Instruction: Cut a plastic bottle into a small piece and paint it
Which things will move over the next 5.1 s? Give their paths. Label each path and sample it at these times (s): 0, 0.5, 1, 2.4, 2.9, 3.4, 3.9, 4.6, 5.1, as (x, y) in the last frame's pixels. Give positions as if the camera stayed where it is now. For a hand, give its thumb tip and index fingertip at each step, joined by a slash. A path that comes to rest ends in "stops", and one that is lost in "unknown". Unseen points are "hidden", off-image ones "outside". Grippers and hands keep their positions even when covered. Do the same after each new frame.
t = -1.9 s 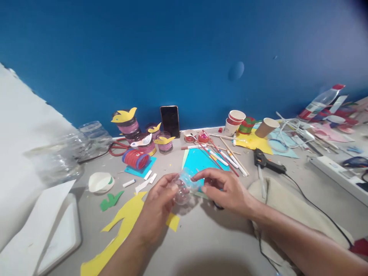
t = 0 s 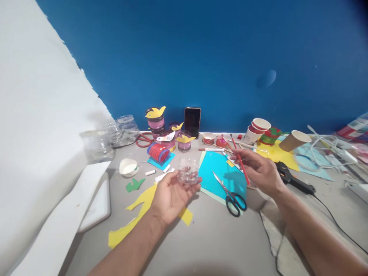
long red paintbrush: (240, 160) (281, 122) (270, 105) (229, 116) (228, 117) (241, 110) (241, 101) hidden hidden
right hand: (238, 165)/(231, 154) (257, 123)/(249, 124) (254, 107)/(246, 116) (223, 124)/(220, 132) (222, 125)/(221, 133) (234, 116)/(231, 128) (243, 107)/(238, 118) (235, 123)/(232, 136) (235, 125)/(231, 138)

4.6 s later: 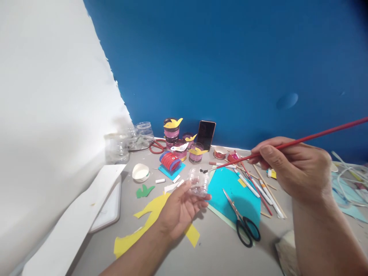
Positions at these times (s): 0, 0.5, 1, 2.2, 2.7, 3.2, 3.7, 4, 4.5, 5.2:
long red paintbrush: (287, 145) (290, 149) (291, 151) (294, 152) (294, 154) (297, 153) (299, 153) (301, 152) (304, 153) (304, 154)
right hand: (259, 147)/(254, 159) (259, 150)/(254, 162) (266, 149)/(259, 160) (264, 150)/(260, 163) (266, 150)/(261, 163) (264, 153)/(260, 166) (264, 153)/(260, 166) (263, 155)/(261, 167) (268, 153)/(263, 166) (274, 152)/(267, 164)

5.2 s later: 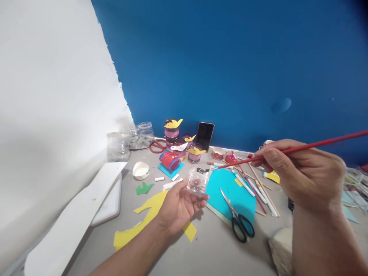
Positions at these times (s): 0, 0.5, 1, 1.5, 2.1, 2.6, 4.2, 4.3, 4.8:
long red paintbrush: (287, 151) (287, 150) (285, 154) (284, 157) (285, 158) (287, 157) (325, 140) (332, 140) (276, 150)
right hand: (263, 149)/(257, 160) (262, 151)/(258, 162) (265, 152)/(257, 159) (272, 155)/(263, 162) (270, 156)/(262, 163) (269, 157)/(262, 166) (288, 134)/(278, 143) (278, 135)/(266, 143) (252, 150)/(248, 160)

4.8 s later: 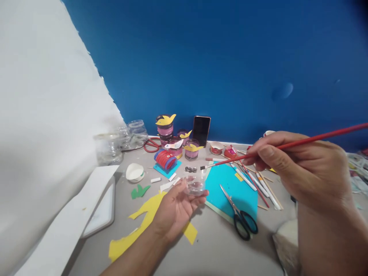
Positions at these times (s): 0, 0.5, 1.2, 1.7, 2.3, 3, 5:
clear plastic bottle piece: (194, 181) (195, 184) (200, 188) (200, 189) (201, 190) (198, 189) (190, 190)
long red paintbrush: (285, 146) (283, 154) (285, 154) (288, 152) (291, 152) (292, 155) hidden
left hand: (187, 180)/(193, 179) (195, 184)/(192, 184) (203, 190)/(193, 184) (204, 190)/(192, 184) (209, 197)/(192, 185) (205, 194)/(190, 184) (205, 222)/(185, 178)
right hand: (255, 146)/(251, 159) (255, 154)/(248, 164) (247, 157)/(247, 167) (246, 159)/(244, 169) (245, 160)/(245, 169) (254, 157)/(252, 170) unknown

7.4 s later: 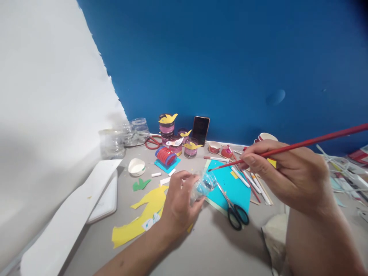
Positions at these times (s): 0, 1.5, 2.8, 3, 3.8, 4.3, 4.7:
long red paintbrush: (289, 148) (295, 146) (297, 147) (296, 150) (302, 144) (304, 151) (307, 160)
left hand: (199, 192)/(199, 177) (202, 194)/(196, 176) (201, 191)/(194, 174) (200, 191)/(192, 174) (203, 196)/(195, 177) (203, 195)/(197, 176) (202, 194)/(198, 175)
right hand: (245, 155)/(244, 164) (249, 156)/(250, 168) (251, 156)/(248, 169) (251, 158)/(249, 168) (246, 159)/(247, 169) (253, 162)/(252, 172) (259, 174)/(261, 187)

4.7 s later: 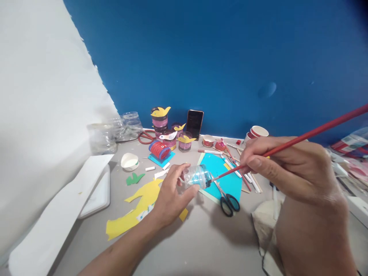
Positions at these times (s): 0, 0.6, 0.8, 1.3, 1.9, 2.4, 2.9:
clear plastic bottle piece: (197, 177) (198, 182) (198, 182) (200, 186) (199, 185) (200, 188) (202, 194)
long red paintbrush: (289, 143) (290, 142) (288, 151) (289, 142) (287, 151) (291, 142) (290, 141)
left hand: (194, 184)/(190, 167) (195, 184)/(196, 170) (196, 182)/(195, 172) (198, 184)/(198, 175) (198, 183)/(199, 176) (198, 179)/(198, 185) (201, 187)/(202, 190)
right hand: (246, 160)/(247, 172) (250, 157)/(249, 165) (246, 169)/(248, 182) (250, 157)/(250, 165) (261, 161)/(257, 168) (243, 175)/(246, 186) (256, 160)/(256, 169)

